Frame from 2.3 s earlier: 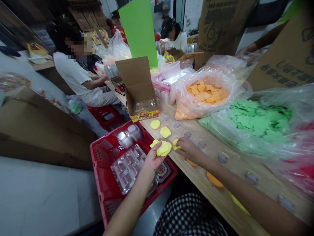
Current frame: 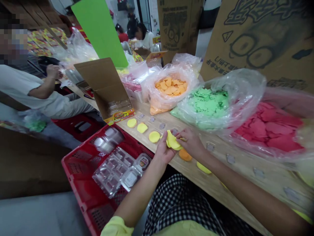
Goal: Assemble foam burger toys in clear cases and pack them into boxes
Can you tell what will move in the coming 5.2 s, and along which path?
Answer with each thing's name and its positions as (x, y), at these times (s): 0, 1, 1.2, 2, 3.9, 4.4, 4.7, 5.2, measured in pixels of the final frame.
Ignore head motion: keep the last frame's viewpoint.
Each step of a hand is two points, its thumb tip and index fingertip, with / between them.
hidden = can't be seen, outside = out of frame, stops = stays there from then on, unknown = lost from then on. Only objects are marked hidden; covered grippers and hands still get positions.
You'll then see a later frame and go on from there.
bunch of yellow foam slices: (172, 141) (165, 142) (177, 141) outside hidden hidden hidden hidden
plastic bag of red foam slices: (269, 128) (269, 128) (269, 128) (269, 128) (271, 122) (268, 121) (262, 121) (268, 121)
left hand: (167, 131)/(173, 132) (159, 132)/(163, 132) (169, 130)/(174, 131) outside (254, 116)/(257, 113) (259, 108)/(254, 99) (254, 110)/(252, 92) (255, 102)/(256, 97)
right hand: (177, 139)/(176, 140) (188, 153)/(185, 151) (199, 143)/(196, 142) outside (307, 143)/(295, 143) (311, 145)/(301, 142) (309, 143)/(299, 143) outside/(305, 141)

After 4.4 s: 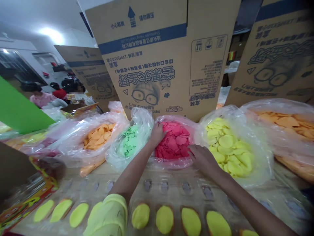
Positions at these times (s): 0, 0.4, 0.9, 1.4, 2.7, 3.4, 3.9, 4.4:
bunch of red foam slices: hidden hidden hidden hidden (176, 148) (209, 178) (233, 203) (247, 217)
right hand: (190, 152)/(189, 151) (190, 151)/(189, 152) (192, 148)/(189, 149) (188, 142)/(186, 139) (190, 134)/(194, 133) outside outside outside

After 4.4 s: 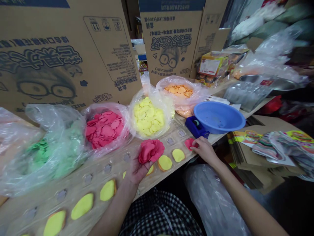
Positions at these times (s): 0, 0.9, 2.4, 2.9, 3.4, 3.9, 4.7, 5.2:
bunch of red foam slices: (151, 151) (162, 156) (151, 158) (151, 161) (144, 160) (138, 160) (149, 160) (140, 161)
red foam slice: hidden (173, 148) (178, 153) stops
red foam slice: hidden hidden hidden hidden (168, 148) (163, 161) (167, 164) (165, 162)
left hand: (142, 147)/(150, 142) (155, 153)/(164, 150) (145, 153)/(153, 150) (144, 155)/(154, 152) (135, 155)/(146, 152) (129, 156)/(140, 152) (140, 156)/(151, 152) (132, 157)/(142, 152)
right hand: (191, 146)/(194, 146) (173, 142)/(173, 145) (174, 155)/(172, 155) (152, 159)/(153, 152) (166, 148)/(169, 147) (166, 166)/(161, 164) (170, 166)/(166, 161) (171, 165)/(164, 162)

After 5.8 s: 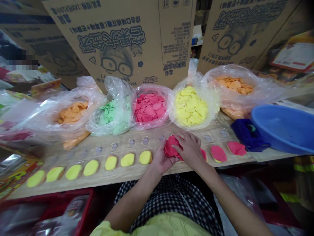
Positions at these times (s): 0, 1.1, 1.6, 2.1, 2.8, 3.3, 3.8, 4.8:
bunch of red foam slices: (172, 147) (152, 146) (153, 148) (151, 150) (135, 148) (135, 148) (139, 153) (114, 157)
left hand: (167, 139)/(178, 140) (142, 141)/(154, 139) (144, 142)/(156, 140) (138, 143)/(152, 142) (120, 146)/(133, 142) (120, 146)/(133, 142) (125, 148)/(139, 146) (98, 156)/(113, 149)
right hand: (175, 145)/(175, 137) (181, 159)/(177, 155) (163, 147)/(160, 142) (148, 144)/(146, 143) (162, 159)/(159, 157) (161, 171)/(160, 158) (138, 144)/(139, 140) (141, 161)/(141, 162)

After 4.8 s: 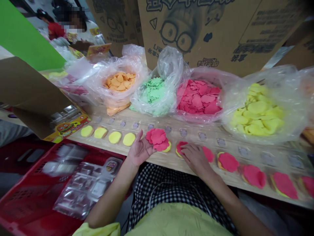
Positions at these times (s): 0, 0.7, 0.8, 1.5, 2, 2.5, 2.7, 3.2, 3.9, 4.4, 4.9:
bunch of red foam slices: (158, 139) (159, 140) (159, 140) (156, 139) (151, 140) (138, 138) (138, 138) (141, 139) (120, 139) (116, 138) (123, 140)
red foam slice: (182, 147) (182, 150) (181, 149) (175, 149) stops
red foam slice: hidden hidden hidden (151, 134) (150, 126) (153, 143) (154, 143) (146, 145) (146, 145) hidden hidden
left hand: (144, 132)/(157, 130) (145, 133)/(157, 131) (146, 134)/(158, 132) (146, 136)/(155, 134) (152, 144)/(151, 134) (138, 142)/(136, 132) (139, 142)/(137, 131) (141, 141)/(142, 133) (118, 138)/(122, 135) (113, 136)/(117, 134) (125, 136)/(126, 136)
right hand: (183, 153)/(181, 153) (182, 167)/(181, 152) (182, 166)/(180, 152) (163, 130)/(163, 130) (165, 123)/(167, 123) (165, 150)/(160, 148) (168, 151)/(162, 149) (150, 138)/(149, 133) (146, 143)/(145, 145) (151, 144)/(149, 144) (151, 144)/(150, 144)

